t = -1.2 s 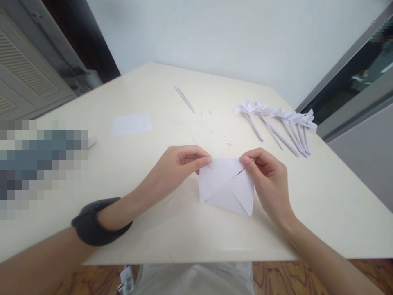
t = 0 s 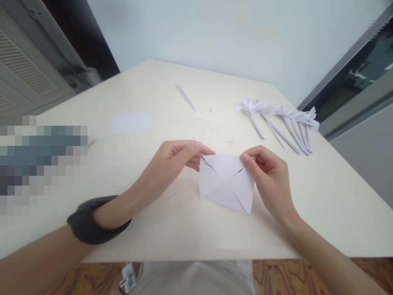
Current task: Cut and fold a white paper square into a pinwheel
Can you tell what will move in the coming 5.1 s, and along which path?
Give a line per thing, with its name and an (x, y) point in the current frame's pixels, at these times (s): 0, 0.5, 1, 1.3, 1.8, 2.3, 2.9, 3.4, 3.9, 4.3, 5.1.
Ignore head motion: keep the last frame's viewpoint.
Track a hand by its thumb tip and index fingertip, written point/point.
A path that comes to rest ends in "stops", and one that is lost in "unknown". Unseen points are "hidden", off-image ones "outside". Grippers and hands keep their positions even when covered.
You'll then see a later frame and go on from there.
white paper square with diagonal slits: (226, 180) (222, 190) (220, 194) (219, 194) (214, 210) (216, 199) (217, 200) (215, 204) stops
left hand: (204, 145)/(216, 155) (215, 166)/(218, 169) (214, 166)/(218, 166) (217, 166)/(219, 167) (222, 181)/(219, 184) (217, 169)/(217, 168) (220, 171)/(218, 168) (219, 174)/(220, 166) (220, 173)/(221, 169) (221, 171)/(220, 169) (219, 169)/(218, 168)
right hand: (246, 157)/(243, 164) (236, 163)/(234, 167) (235, 164)/(234, 169) (233, 165)/(234, 170) (222, 178)/(221, 179) (226, 173)/(223, 174) (227, 176)/(223, 175) (225, 178)/(221, 178) stops

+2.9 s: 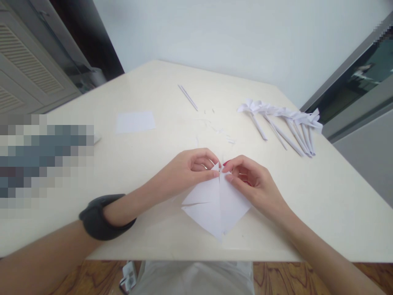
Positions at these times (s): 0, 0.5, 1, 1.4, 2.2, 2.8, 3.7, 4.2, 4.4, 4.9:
white paper square with diagonal slits: (219, 201) (217, 204) (216, 204) (216, 204) (215, 204) (214, 201) (214, 192) (218, 180) (219, 181) (223, 179)
left hand: (222, 171)/(220, 169) (222, 175)/(222, 167) (222, 174)/(223, 169) (223, 171)/(222, 170) (221, 170)/(221, 169) (219, 168)/(219, 167) (217, 160)/(216, 159) (212, 150)/(211, 152) (210, 148)/(212, 152) (208, 150)/(212, 148)
right hand: (229, 177)/(226, 175) (228, 179)/(223, 178) (228, 179)/(223, 179) (227, 179)/(223, 179) (227, 179)/(222, 178) (228, 180)/(223, 178) (229, 172)/(227, 164) (238, 164)/(234, 163) (239, 164)/(235, 163) (242, 162)/(239, 161)

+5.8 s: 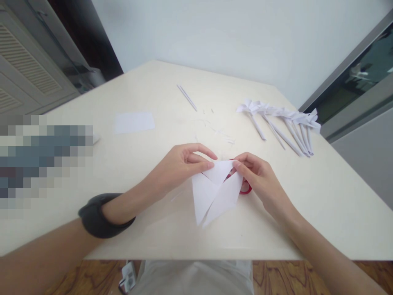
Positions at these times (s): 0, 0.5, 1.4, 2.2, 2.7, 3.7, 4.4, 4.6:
white paper square with diagonal slits: (217, 189) (217, 191) (213, 206) (212, 207) (212, 208) (214, 211) (212, 205) (211, 203)
left hand: (215, 163)/(216, 162) (214, 163)/(218, 163) (223, 176)/(221, 179) (224, 175)/(221, 178) (224, 175)/(222, 179) (224, 175)/(222, 180) (220, 169)/(220, 173) (220, 168)/(219, 171)
right hand: (236, 161)/(234, 169) (235, 163)/(232, 168) (225, 175)/(226, 176) (226, 175)/(225, 175) (226, 175)/(225, 177) (228, 178)/(224, 179) (230, 177)/(220, 171) (229, 177)/(218, 169)

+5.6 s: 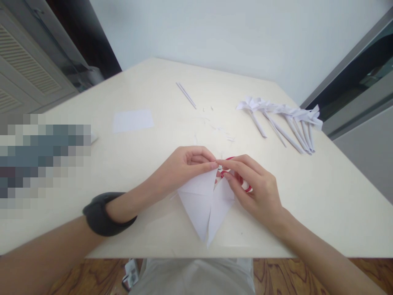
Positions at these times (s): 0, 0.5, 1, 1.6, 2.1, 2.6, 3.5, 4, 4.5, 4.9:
left hand: (220, 164)/(217, 167) (223, 170)/(221, 174) (224, 177)/(223, 180) (223, 177)/(223, 179) (222, 175)/(222, 179) (222, 175)/(223, 178) (217, 172)/(223, 177) stops
right hand: (230, 175)/(218, 165) (229, 174)/(221, 170) (225, 177)/(225, 177) stops

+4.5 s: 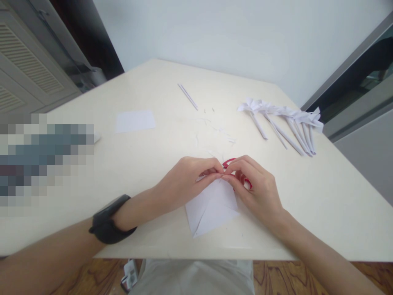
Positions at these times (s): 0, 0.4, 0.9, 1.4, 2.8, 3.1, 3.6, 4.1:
left hand: (218, 174)/(224, 179) (220, 175)/(223, 177) (219, 176)/(221, 176) (215, 175)/(214, 177) (222, 177)/(225, 179) stops

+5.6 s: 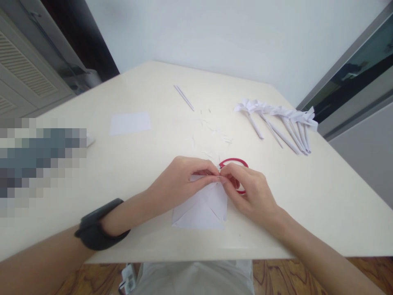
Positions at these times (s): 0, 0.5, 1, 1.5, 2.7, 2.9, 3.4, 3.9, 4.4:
right hand: (225, 181)/(222, 184) (227, 181)/(225, 185) (230, 182)/(232, 188) (227, 181)/(228, 185) (227, 179)/(226, 177) (227, 179)/(226, 177) (226, 180)/(223, 179) stops

